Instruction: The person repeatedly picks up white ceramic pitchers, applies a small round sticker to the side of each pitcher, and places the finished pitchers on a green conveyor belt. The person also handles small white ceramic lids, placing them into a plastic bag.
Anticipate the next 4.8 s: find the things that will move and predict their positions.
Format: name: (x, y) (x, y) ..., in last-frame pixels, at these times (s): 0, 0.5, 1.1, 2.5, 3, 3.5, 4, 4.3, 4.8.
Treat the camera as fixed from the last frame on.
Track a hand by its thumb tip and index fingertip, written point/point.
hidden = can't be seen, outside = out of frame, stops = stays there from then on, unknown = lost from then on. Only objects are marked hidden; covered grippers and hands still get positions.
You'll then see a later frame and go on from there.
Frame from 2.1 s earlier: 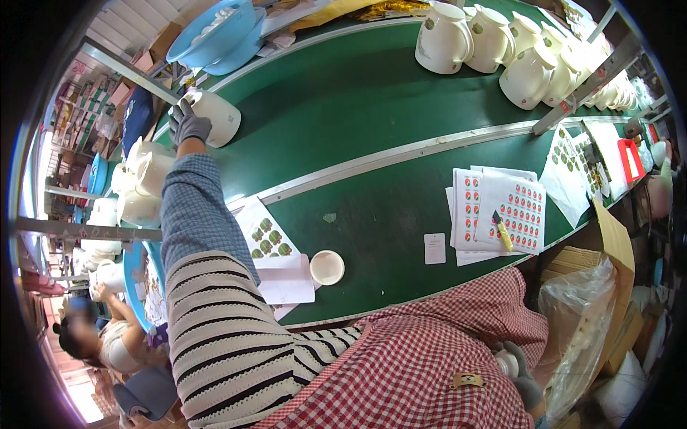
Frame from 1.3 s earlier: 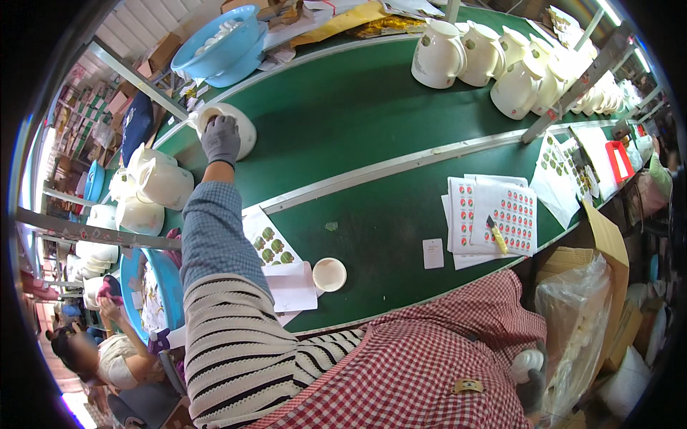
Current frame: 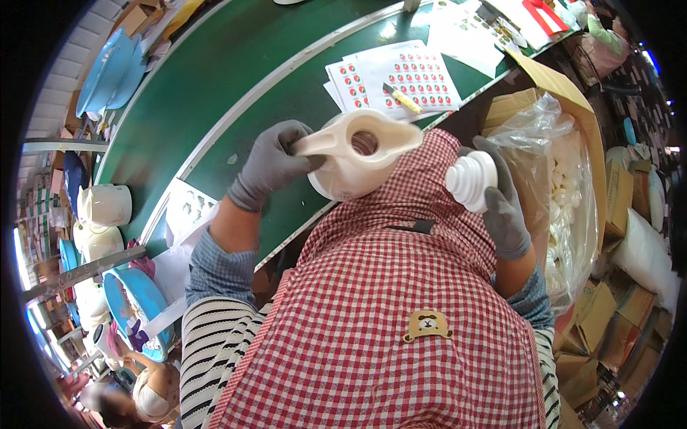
white pitcher: (360, 156) (367, 162) (372, 161) (372, 160) (307, 106) (305, 86) stops
white screw lid: (471, 180) (420, 158) (407, 158) (424, 150) (289, 63) stops
left hand: (317, 163)/(312, 146) (352, 190)/(338, 176) (363, 184)/(357, 162) (386, 191)/(373, 171) (286, 125)/(280, 118) (316, 126)/(302, 121) (396, 142)/(392, 111) stops
right hand: (485, 191)/(476, 141) (416, 201)/(423, 116) (417, 191)/(396, 131) (423, 169)/(428, 119) (409, 104)/(417, 86) (405, 92)/(402, 84) (398, 92)/(405, 91) (396, 96)/(403, 93) (385, 97)/(398, 94)

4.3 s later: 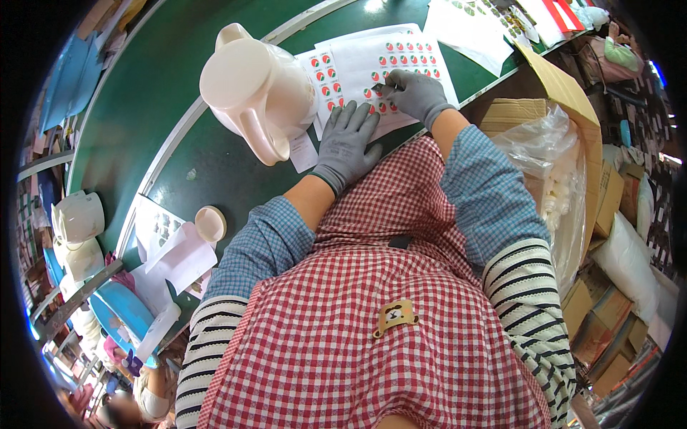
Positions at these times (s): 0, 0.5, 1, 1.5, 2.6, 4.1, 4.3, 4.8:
white pitcher: (263, 94) (263, 94) (263, 94) (289, 135) (387, 223) (285, 92) outside outside
white screw lid: (235, 73) (235, 73) (235, 73) (243, 55) hidden (260, 10) outside outside
yellow utility knife: (390, 91) (381, 95) (427, 127) (459, 216) hidden (378, 94) stops
round red and green sticker: hidden hidden (410, 119) (446, 181) (400, 247) (282, 151) (308, 34) hidden
left hand: (376, 148)/(375, 113) (377, 148)/(376, 112) (338, 183)/(327, 162) (296, 119)/(300, 104) (414, 158)/(417, 153) (274, 81)/(280, 69) outside outside
right hand: (381, 90)/(390, 85) (368, 91)/(384, 86) (416, 116)/(422, 126) (455, 183)/(453, 190) (410, 251)/(421, 245) (373, 80)/(392, 51) (384, 98)/(402, 70) (383, 105)/(401, 75)

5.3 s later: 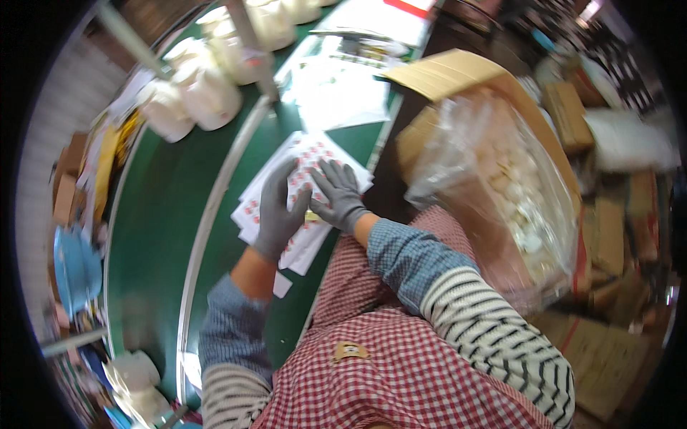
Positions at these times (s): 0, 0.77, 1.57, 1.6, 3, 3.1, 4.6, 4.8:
white pitcher: (134, 372) (134, 372) (134, 372) (134, 372) (157, 325) (183, 318) (372, 339) (373, 339)
white screw lid: hidden hidden (412, 326) (413, 325) (430, 248) (415, 261) (428, 363) (425, 366)
left hand: (304, 190)/(290, 165) (312, 262)/(313, 247) (283, 262)/(276, 252) (259, 267)/(251, 259) (157, 328)/(141, 319) (185, 320)/(168, 308) (368, 365)/(354, 361) (369, 365)/(354, 359)
right hand: (312, 204)/(317, 170) (486, 226)/(481, 201) (443, 315)/(415, 274) (438, 315)/(414, 273) (450, 222)/(436, 195) (440, 233)/(423, 203) (434, 338)/(416, 298) (435, 336)/(406, 311)

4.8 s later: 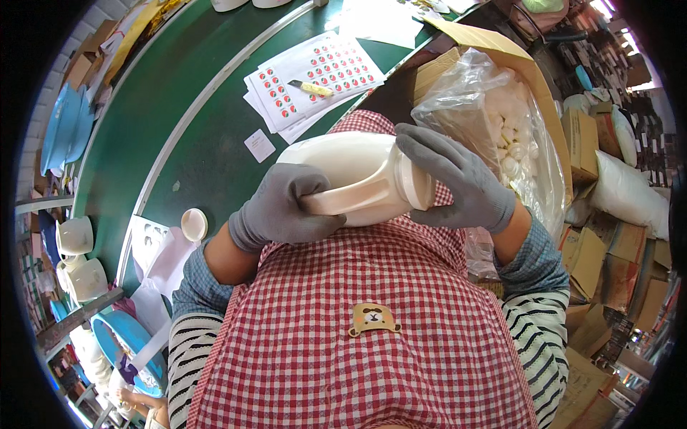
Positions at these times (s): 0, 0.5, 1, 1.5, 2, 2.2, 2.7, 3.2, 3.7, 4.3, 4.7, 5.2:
white pitcher: (352, 177) (340, 178) (339, 181) (340, 176) (334, 177) (319, 165) (200, 105) stops
white screw lid: (415, 178) (399, 176) (402, 185) (401, 173) (406, 154) (383, 126) (166, 90) (179, 90) stops
yellow utility knife: (311, 88) (311, 88) (311, 88) (311, 88) (311, 88) (311, 88) (306, 88) (342, 62) (328, 72) (325, 74) (321, 78) (346, 95)
left hand: (335, 222)/(321, 207) (333, 223)/(320, 208) (337, 223)/(322, 209) (343, 225)/(330, 208) (366, 240)/(355, 220) (346, 222)/(337, 197) (232, 128)/(222, 123) (263, 167)/(258, 161) (324, 125)/(317, 102) (324, 125)/(317, 103) (324, 124)/(318, 102) (265, 160)/(250, 149)
right hand: (416, 213)/(400, 139) (418, 205)/(391, 145) (419, 203)/(385, 160) (410, 205)/(404, 123) (405, 178)/(413, 126) (391, 133)/(394, 108) (309, 93)/(319, 80) (337, 68)/(340, 64) (323, 71)/(331, 73) (317, 76)/(326, 73) (311, 80)/(322, 76) (356, 87)/(363, 96)

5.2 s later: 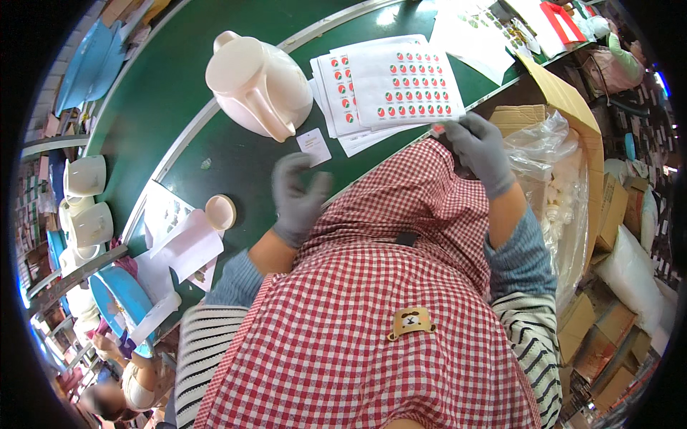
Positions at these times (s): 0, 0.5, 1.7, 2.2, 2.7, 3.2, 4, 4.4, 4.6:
white pitcher: (261, 87) (323, 148) (400, 215) (399, 220) (313, 107) outside outside stops
white screw lid: (234, 64) (300, 64) hidden hidden (264, 39) outside outside stops
yellow utility knife: (431, 129) (485, 228) hidden (436, 236) (402, 101) (377, 98) stops
round red and green sticker: (438, 129) (466, 199) (411, 237) (410, 236) (313, 155) hidden hidden hidden hidden
left hand: (320, 170)/(306, 153) (314, 123)/(324, 98) (423, 170)/(437, 143) (416, 173)/(437, 151) (264, 80)/(278, 74) outside (364, 39)/(363, 21) (335, 155)/(325, 122) (326, 152)/(318, 119)
right hand: (444, 124)/(445, 132) (474, 193)/(471, 203) (417, 237)/(441, 235) (409, 251)/(447, 232) (389, 108)/(403, 87) (389, 109)/(408, 81) (381, 99)/(403, 74) (560, 198)/(562, 193) (517, 230)/(528, 212)

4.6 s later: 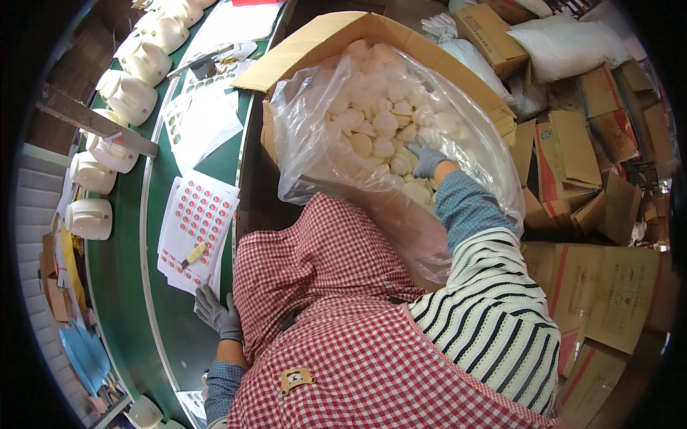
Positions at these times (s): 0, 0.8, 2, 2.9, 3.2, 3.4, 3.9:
white pitcher: outside outside outside outside (163, 423) (139, 394) (235, 360)
white screw lid: hidden hidden (182, 249) (256, 327) (283, 283) (276, 276) (253, 328)
right hand: (413, 172)/(406, 145) (405, 175)/(403, 156) (197, 264)/(181, 241) (250, 345)/(246, 312) (273, 299)/(270, 267) (269, 283)/(266, 247) (259, 367)/(221, 263)

